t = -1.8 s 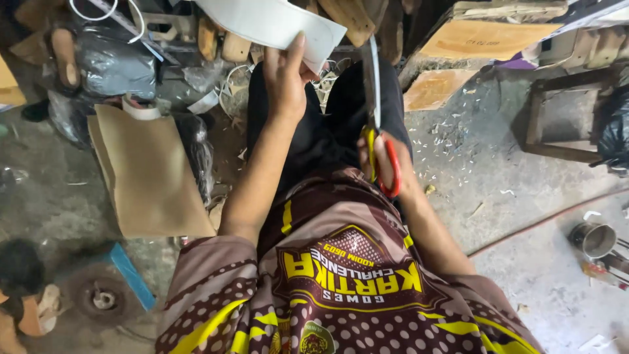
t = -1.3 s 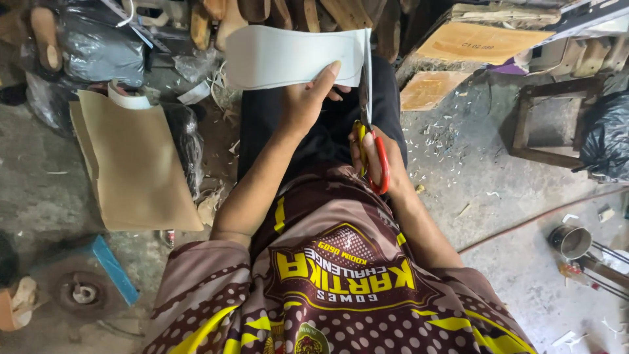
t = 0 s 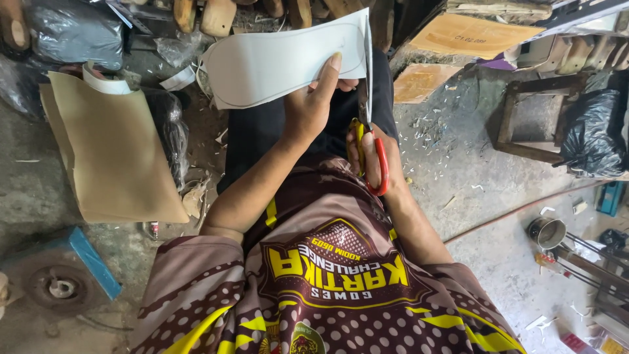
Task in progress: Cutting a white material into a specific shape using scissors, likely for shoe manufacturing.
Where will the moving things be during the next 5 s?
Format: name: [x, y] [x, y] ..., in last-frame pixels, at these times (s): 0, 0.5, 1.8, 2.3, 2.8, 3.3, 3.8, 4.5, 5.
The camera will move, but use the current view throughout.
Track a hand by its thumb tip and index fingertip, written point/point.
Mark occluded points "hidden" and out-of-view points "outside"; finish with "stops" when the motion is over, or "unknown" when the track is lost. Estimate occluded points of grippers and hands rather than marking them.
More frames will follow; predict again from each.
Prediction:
white insole sheet: [287, 63] [289, 63] [296, 58] [299, 61] [291, 55] [296, 49] [301, 45] [309, 35] [312, 42]
left hand: [339, 60]/[352, 78] [341, 67]/[347, 87] [352, 71]/[351, 80] [354, 77]/[352, 87] [347, 79]/[344, 89] [343, 83]/[329, 101] [338, 86]/[338, 70] [308, 28]/[295, 41] [317, 44]/[310, 44]
right hand: [365, 131]/[349, 142] [371, 132]/[353, 143] [371, 138]/[353, 147] [374, 140]/[349, 145] [373, 144]/[353, 150] [374, 147]/[353, 153] [373, 152]/[356, 158] [369, 152]/[357, 157] [367, 152]/[355, 158]

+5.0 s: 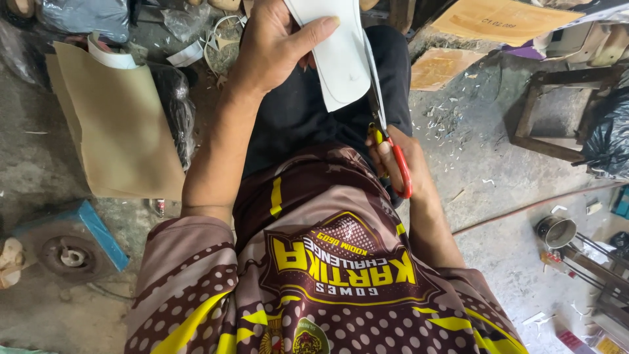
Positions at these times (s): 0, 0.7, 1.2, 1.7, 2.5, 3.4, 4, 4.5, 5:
scissors with red and yellow handles: [380, 120] [380, 121] [382, 123] [383, 125] [390, 151] [399, 158] [400, 127] [397, 114] [394, 120]
white insole sheet: [329, 20] [334, 26] [341, 34] [344, 41] [353, 58] [358, 63] [363, 73] [361, 81] [357, 82]
left hand: [334, 23]/[326, 22] [345, 31]/[337, 39] [351, 44]/[343, 49] [342, 20]/[338, 27] [348, 37]/[348, 45] [349, 41]/[349, 41] [350, 42]/[354, 43] [353, 52]/[331, 77] [353, 53]/[345, 71]
right hand: [381, 143]/[367, 148] [375, 141]/[367, 147] [374, 141]/[365, 146] [375, 142]/[366, 146] [375, 137]/[374, 166] [375, 136]/[376, 157] [375, 137]/[378, 152] [377, 137]/[382, 147] [378, 141]/[384, 146]

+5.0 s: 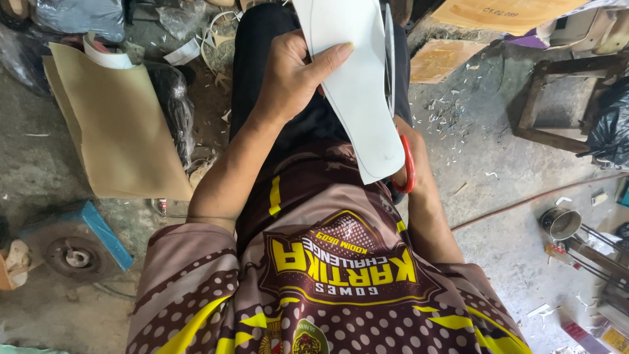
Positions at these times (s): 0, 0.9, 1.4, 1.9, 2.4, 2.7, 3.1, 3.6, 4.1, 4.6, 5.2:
white insole sheet: [354, 79] [349, 80] [347, 77] [348, 92] [341, 71] [350, 90] [348, 90] [338, 98] [323, 107] [309, 112] [303, 111]
left hand: [349, 49]/[341, 67] [346, 43]/[352, 41] [347, 45]/[352, 46] [353, 58]/[349, 70] [342, 36]/[346, 44] [360, 55]/[345, 69] [360, 53]/[344, 68] [359, 62]/[332, 78] [357, 73]/[329, 84] [348, 80]/[321, 86] [345, 80]/[321, 86]
right hand: [377, 137]/[384, 142] [382, 125]/[373, 137] [384, 130]/[390, 146] [387, 131]/[378, 149] [381, 129]/[368, 139] [390, 131]/[369, 136] [391, 128]/[370, 137] [394, 134]/[371, 139] [396, 140]/[371, 140] [396, 146]/[376, 146] [397, 141]/[382, 146]

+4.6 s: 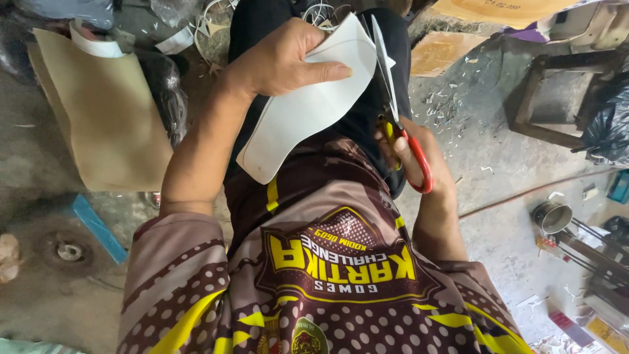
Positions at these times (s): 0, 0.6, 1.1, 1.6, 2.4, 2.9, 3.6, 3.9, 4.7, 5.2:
scissors with red and yellow handles: [394, 114] [394, 112] [406, 91] [388, 96] [392, 96] [397, 99] [401, 102] [401, 104] [395, 110] [394, 110]
white insole sheet: [308, 105] [302, 105] [330, 20] [311, 34] [308, 36] [294, 26] [304, 23] [303, 22] [328, 23] [325, 22]
left hand: [348, 73]/[320, 78] [346, 72]/[321, 78] [363, 73]/[359, 68] [365, 35]/[370, 36] [360, 39]/[374, 40] [360, 54]/[363, 28] [367, 52]/[364, 43] [364, 52]/[363, 42] [333, 17]/[320, 35] [332, 21]/[330, 19]
right hand: [397, 142]/[375, 140] [397, 137]/[381, 141] [409, 100]/[379, 145] [390, 115]/[361, 113] [392, 111]/[367, 116] [397, 121]/[370, 119] [404, 125]/[373, 124] [403, 126]/[377, 125] [398, 129]/[377, 137] [398, 129]/[376, 136]

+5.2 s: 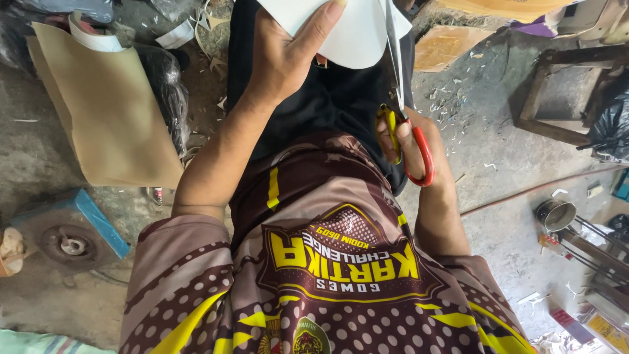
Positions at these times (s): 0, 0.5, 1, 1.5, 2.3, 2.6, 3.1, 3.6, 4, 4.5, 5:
white insole sheet: [329, 14] [329, 15] [334, 20] [337, 26] [338, 25] [346, 33] [342, 35] [344, 42] [344, 41] [348, 47] [348, 47]
left hand: [337, 13]/[335, 11] [335, 10]/[329, 19] [347, 20]/[345, 5] [346, 32]/[346, 21] outside/[304, 21] [342, 10]/[302, 46] [340, 15]/[327, 33] [348, 27]/[322, 50] [346, 22]/[333, 43] [353, 34]/[327, 56] [352, 36]/[323, 58]

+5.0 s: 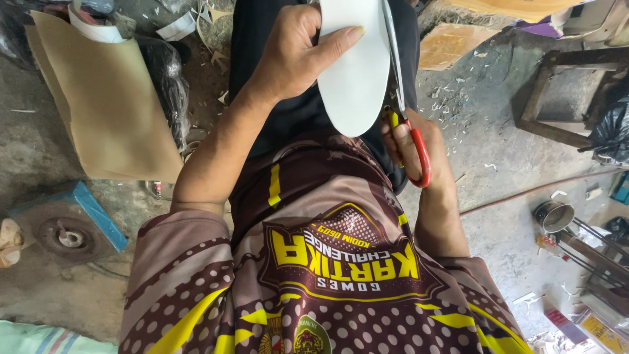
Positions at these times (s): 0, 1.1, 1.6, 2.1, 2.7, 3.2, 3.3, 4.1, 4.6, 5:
white insole sheet: [354, 44] [357, 52] [367, 61] [367, 57] [370, 63] [377, 72] [376, 73] [376, 65] [367, 73] [357, 82]
left hand: [358, 32]/[327, 55] [356, 15]/[312, 45] [365, 32]/[327, 56] [361, 7]/[335, 33] [365, 15]/[332, 48] [377, 39]/[353, 63] [376, 38]/[351, 64] [380, 33]/[365, 53] [377, 35]/[350, 56] [375, 39]/[339, 60]
right hand: [398, 127]/[383, 137] [397, 124]/[384, 138] [398, 121]/[396, 141] [397, 124]/[388, 142] [396, 123]/[391, 144] [404, 121]/[385, 131] [404, 118]/[390, 136] [403, 118]/[376, 121] [405, 116]/[381, 127] [408, 119]/[381, 126]

